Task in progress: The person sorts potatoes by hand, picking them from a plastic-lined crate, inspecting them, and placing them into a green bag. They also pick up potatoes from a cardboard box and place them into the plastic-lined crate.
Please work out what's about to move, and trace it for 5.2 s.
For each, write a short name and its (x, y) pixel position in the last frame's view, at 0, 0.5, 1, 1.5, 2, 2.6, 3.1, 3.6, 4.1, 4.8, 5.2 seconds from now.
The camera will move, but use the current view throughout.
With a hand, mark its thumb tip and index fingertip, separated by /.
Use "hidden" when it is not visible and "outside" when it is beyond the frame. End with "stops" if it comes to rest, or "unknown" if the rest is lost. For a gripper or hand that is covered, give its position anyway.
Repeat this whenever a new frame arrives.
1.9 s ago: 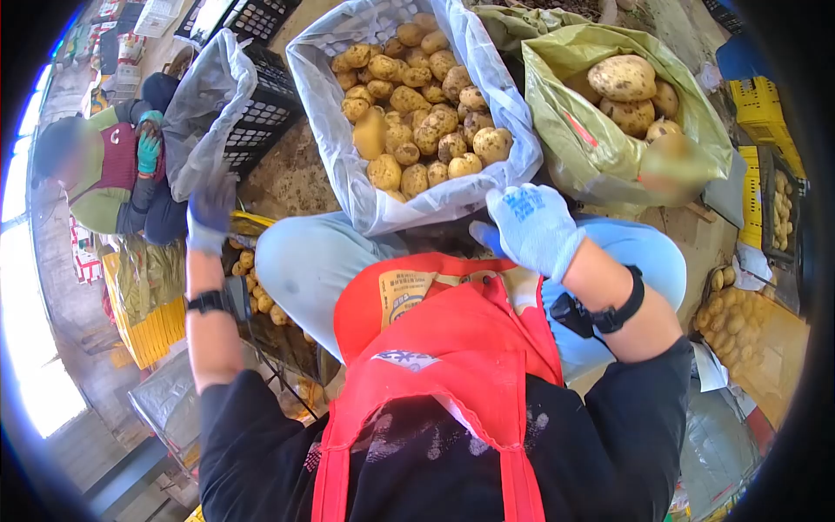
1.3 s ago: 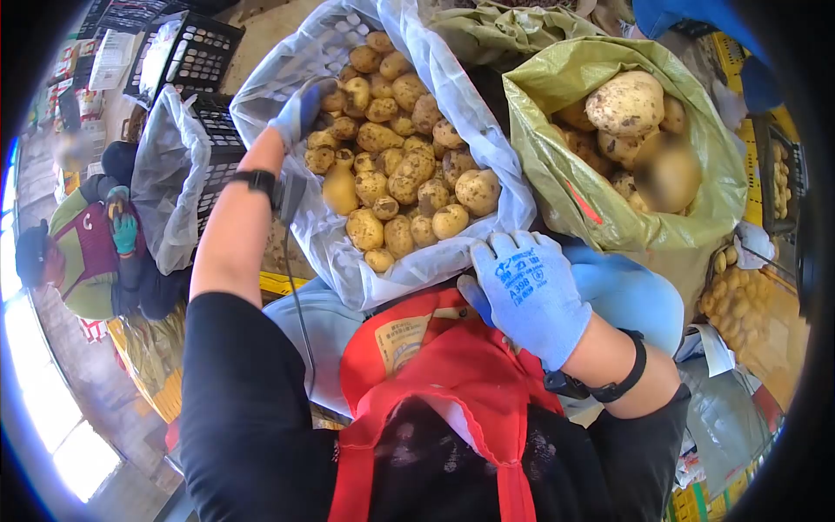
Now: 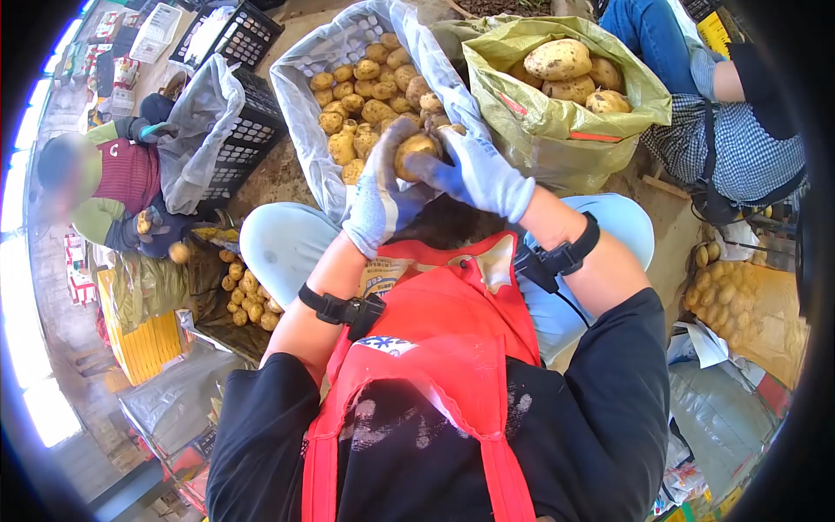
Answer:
round yellow potato: (416, 155) (221, 173) hidden hidden hidden hidden hidden hidden hidden hidden hidden
oval yellow potato: hidden hidden hidden hidden (397, 64) (408, 146) (417, 164) (241, 296) hidden hidden hidden
yellow potato: hidden hidden hidden hidden hidden hidden hidden hidden hidden (381, 47) (379, 117)
left hand: (431, 181)/(406, 126) (206, 187)/(224, 159) (234, 272)/(239, 273) (359, 72)/(351, 59) (392, 74)/(396, 53) (406, 171)/(388, 126) (419, 182)/(405, 133) (244, 283)/(236, 281) (263, 87)/(272, 84) (385, 52)/(389, 51) (381, 137)/(367, 87)
right hand: (421, 157)/(436, 146) (446, 184)/(450, 171) (452, 178)/(451, 171) (435, 153)/(443, 139) (425, 130)/(433, 92) (424, 154)/(411, 109) (426, 143)/(426, 141) (451, 195)/(445, 197) (423, 170)/(431, 158) (426, 142)/(427, 118) (396, 103)/(390, 108)

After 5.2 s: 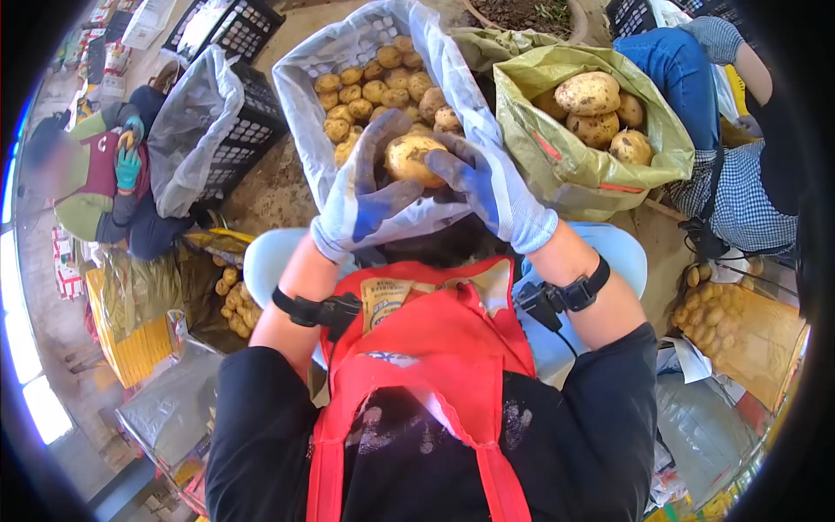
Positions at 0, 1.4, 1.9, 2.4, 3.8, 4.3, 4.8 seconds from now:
yellow potato: (416, 158) (233, 316) hidden hidden hidden hidden hidden
left hand: (419, 185)/(401, 118) (242, 313)/(234, 310) (278, 97)/(285, 87) (355, 80)/(334, 71) (457, 264)/(472, 220) (484, 251)/(482, 214) (469, 249)/(471, 210)
right hand: (440, 148)/(425, 144) (455, 230)/(465, 225) (460, 208)/(457, 192) (461, 174)/(462, 154) (469, 208)/(464, 205) (464, 222)/(478, 221) (470, 196)/(477, 194)

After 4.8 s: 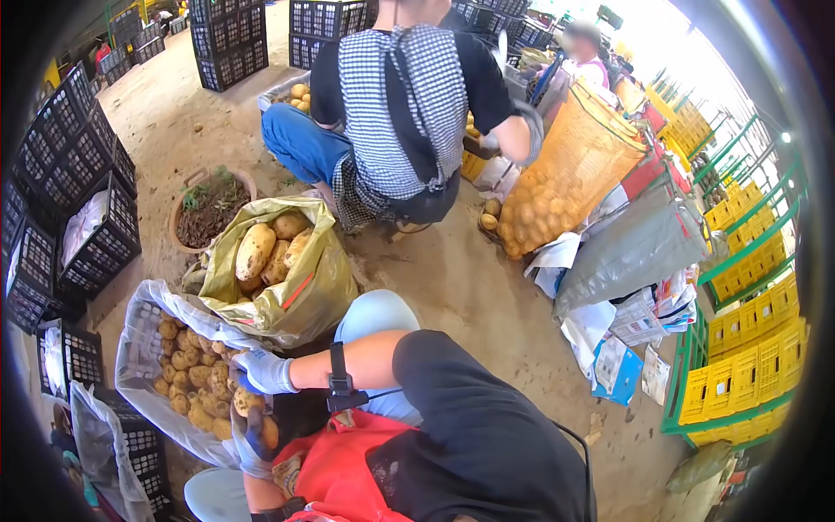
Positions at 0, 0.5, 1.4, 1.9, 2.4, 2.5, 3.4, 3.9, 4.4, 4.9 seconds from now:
small yellow potato: hidden hidden hidden hidden hidden hidden (221, 416) (261, 421) (251, 423) (221, 453)
yellow potato: hidden hidden hidden hidden hidden hidden (222, 391) (226, 392) (230, 393) (190, 423)
left hand: (262, 413)/(245, 392) (241, 422)/(231, 400) outside (163, 329)/(169, 327) (167, 321)/(174, 317) (172, 319)/(181, 316) (216, 412)/(204, 397) (259, 413)/(241, 389) (237, 411)/(214, 387) (197, 440)/(187, 420)
right hand: (233, 387)/(241, 381) (228, 380)/(242, 381) (259, 406)/(265, 403) (234, 391)/(238, 384) (238, 388)/(239, 381) (238, 390)/(239, 383) (206, 378)/(212, 389) (224, 390)/(233, 380) (221, 382)/(237, 378) (217, 383)/(225, 390)

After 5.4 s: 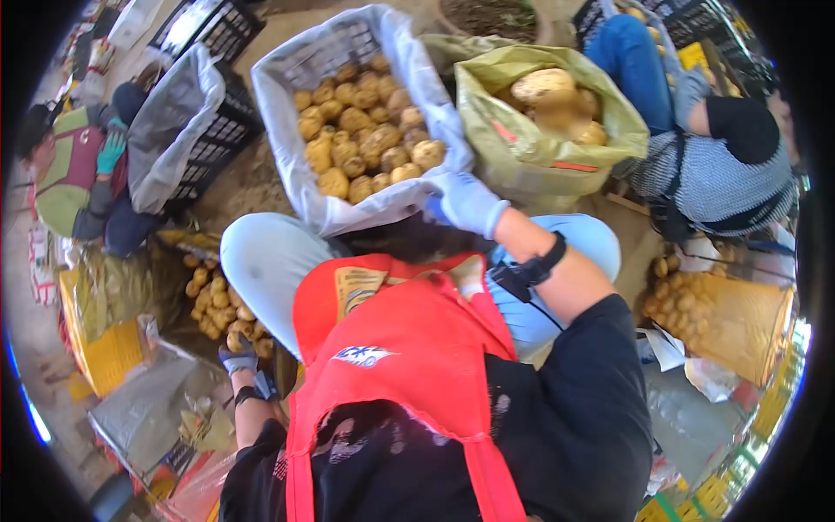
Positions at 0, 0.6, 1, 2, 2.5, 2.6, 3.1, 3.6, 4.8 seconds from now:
large round speckled potato: hidden hidden hidden (355, 83) (412, 191) (417, 190) (411, 190) (412, 192) (408, 186)
yellow potato with dark spots: hidden hidden hidden (370, 125) (404, 244) (409, 247) (401, 249) (390, 223) (410, 245)
left hand: (240, 332)/(229, 332) (338, 83)/(332, 80) (350, 94)/(327, 92) (342, 95)/(387, 111) (386, 192)/(419, 193) (405, 203)/(416, 182) (410, 217)/(401, 169) (416, 225)/(396, 169) (385, 194)/(424, 187)
right hand: (426, 202)/(424, 203) (423, 178)/(429, 166) (428, 161)/(428, 143) (384, 142)/(406, 95) (422, 154)/(412, 158) (426, 153)/(416, 160) (432, 161)/(430, 168) (404, 193)/(423, 174) (432, 166)/(431, 149)

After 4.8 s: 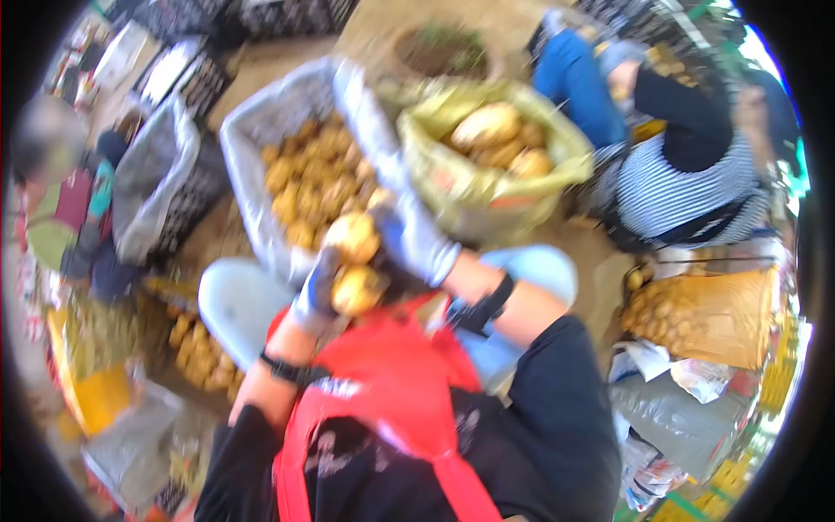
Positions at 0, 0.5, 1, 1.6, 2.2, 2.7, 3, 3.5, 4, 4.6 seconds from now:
large round speckled potato: (352, 238) (360, 248) (309, 254) (186, 355) hidden hidden hidden hidden hidden hidden
yellow potato with dark spots: (356, 290) (359, 296) (320, 301) (201, 362) (197, 222) hidden hidden hidden hidden hidden
left hand: (329, 247)/(368, 237) (361, 258)/(359, 227) (296, 266)/(314, 242) (183, 364)/(190, 350) (207, 221)/(187, 199) (196, 351)/(205, 347) (195, 458)/(210, 457) outside (76, 413)/(84, 399) (37, 361)/(46, 368)
right hand: (374, 217)/(373, 202) (363, 230)/(370, 223) (370, 231)/(361, 233) (343, 222)/(348, 211) (193, 214)/(203, 214) (221, 246)/(223, 237) (245, 225)/(255, 233) (305, 172)/(296, 173) (505, 211)/(476, 226) (553, 161)/(540, 174)

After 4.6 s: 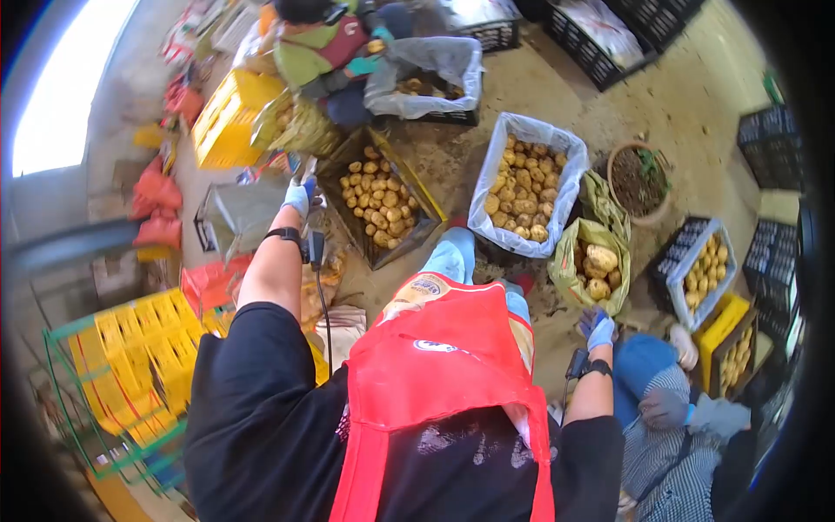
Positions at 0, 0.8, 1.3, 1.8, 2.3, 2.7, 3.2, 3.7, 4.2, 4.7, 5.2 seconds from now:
left hand: (318, 176)/(311, 175) (569, 220)/(575, 200) (592, 246)/(590, 236) (605, 267)/(609, 254) (571, 276)/(571, 273) (538, 253)/(533, 249) (489, 238)/(491, 235) (372, 231)/(369, 230) (379, 220)/(379, 217) (377, 208)/(386, 204) (385, 199)/(385, 195)
right hand: (595, 304)/(590, 301) (614, 285)/(606, 285) (608, 279)/(601, 290) (612, 294)/(609, 292) (589, 306)/(591, 301) (588, 311)/(581, 314) (590, 293)/(577, 299) (558, 241)/(552, 239) (547, 236)/(545, 235) (577, 284)/(573, 288) (572, 264)/(576, 253)

